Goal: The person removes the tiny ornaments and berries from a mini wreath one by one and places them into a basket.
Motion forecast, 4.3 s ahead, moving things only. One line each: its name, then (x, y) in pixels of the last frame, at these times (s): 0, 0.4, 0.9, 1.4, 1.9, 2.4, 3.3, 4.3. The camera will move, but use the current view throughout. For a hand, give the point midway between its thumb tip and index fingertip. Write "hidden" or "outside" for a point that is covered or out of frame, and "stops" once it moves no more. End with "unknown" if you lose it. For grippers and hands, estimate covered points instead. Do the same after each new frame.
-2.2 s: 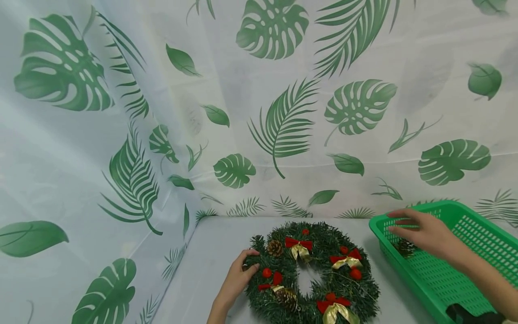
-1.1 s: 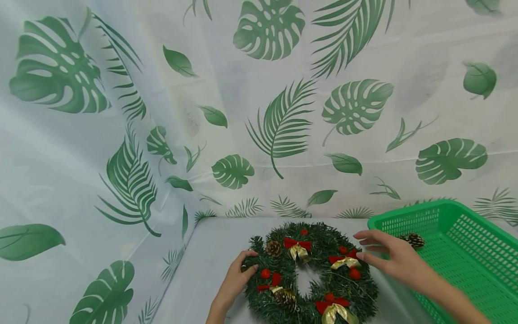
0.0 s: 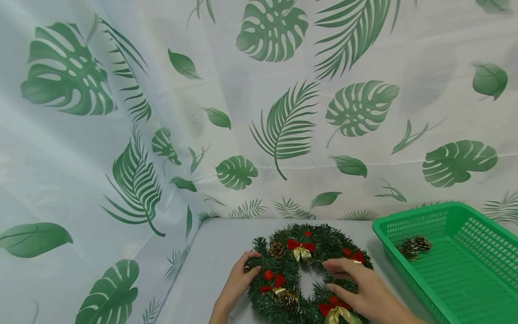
brown pine cone: (289, 299) (289, 299) (289, 299) (289, 299) (287, 302) (288, 302) (302, 294) (343, 283)
right hand: (331, 274) (316, 282) (300, 293) (293, 302) (290, 302) (291, 302) (305, 294) (345, 283)

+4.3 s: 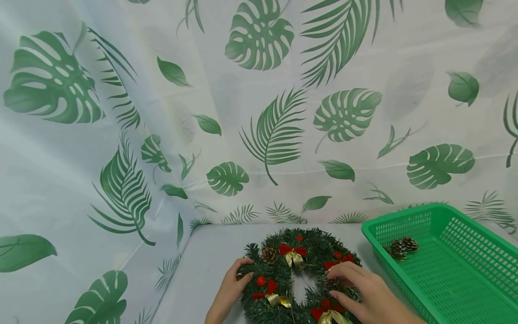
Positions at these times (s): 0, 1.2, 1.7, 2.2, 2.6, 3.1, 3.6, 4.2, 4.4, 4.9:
brown pine cone: (334, 285) (364, 275) (377, 267) (388, 255) (395, 248) (400, 241) (401, 244) (402, 248) stops
right hand: (336, 285) (370, 275) (382, 266) (391, 254) (397, 245) (403, 239) (404, 242) (402, 250) (401, 253) (399, 254)

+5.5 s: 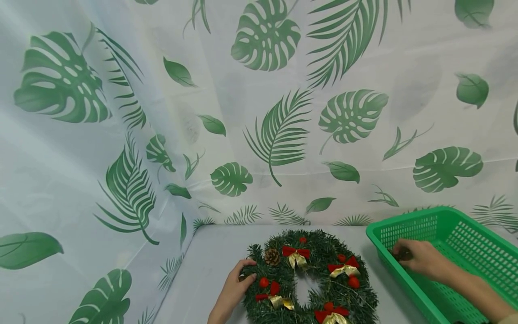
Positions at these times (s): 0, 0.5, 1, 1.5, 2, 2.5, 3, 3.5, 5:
right hand: (404, 258) (406, 262) (406, 263) (405, 256) (398, 248) (385, 245) (363, 242) (341, 242) (276, 256)

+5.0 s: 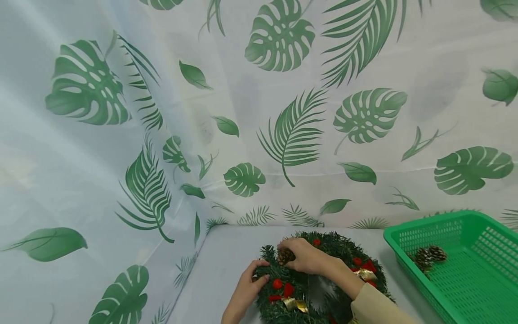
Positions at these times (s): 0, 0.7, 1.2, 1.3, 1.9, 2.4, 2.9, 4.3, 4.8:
brown pine cone: (286, 257) (285, 257) (286, 254) (287, 252) (301, 248) (330, 241) (355, 239) (413, 246) (426, 252)
right hand: (289, 258) (289, 261) (291, 257) (292, 255) (306, 246) (333, 240) (361, 236) (422, 240) (435, 248)

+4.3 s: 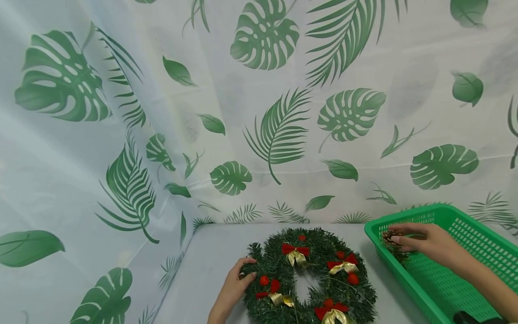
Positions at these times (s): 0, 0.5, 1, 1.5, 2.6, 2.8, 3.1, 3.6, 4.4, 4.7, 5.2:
brown pine cone: (391, 238) (403, 244) (409, 251) (409, 255) (412, 263) (414, 264) (414, 265) stops
right hand: (399, 232) (411, 240) (417, 247) (415, 256) (419, 261) (421, 261) (421, 259) (417, 256) (402, 258) (392, 262) (374, 272)

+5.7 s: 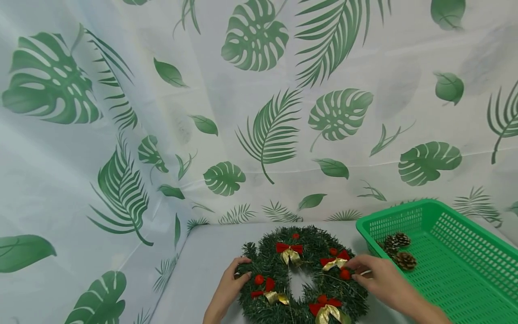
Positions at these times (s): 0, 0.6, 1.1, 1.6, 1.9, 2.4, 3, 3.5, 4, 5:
red berry ornament: (345, 274) (344, 273) (344, 273) (344, 273) (346, 273) (349, 271) (354, 269) (364, 263) (385, 249) (414, 240)
right hand: (356, 273) (349, 272) (350, 272) (348, 274) (349, 273) (352, 274) (357, 271) (368, 264) (391, 250) (417, 241)

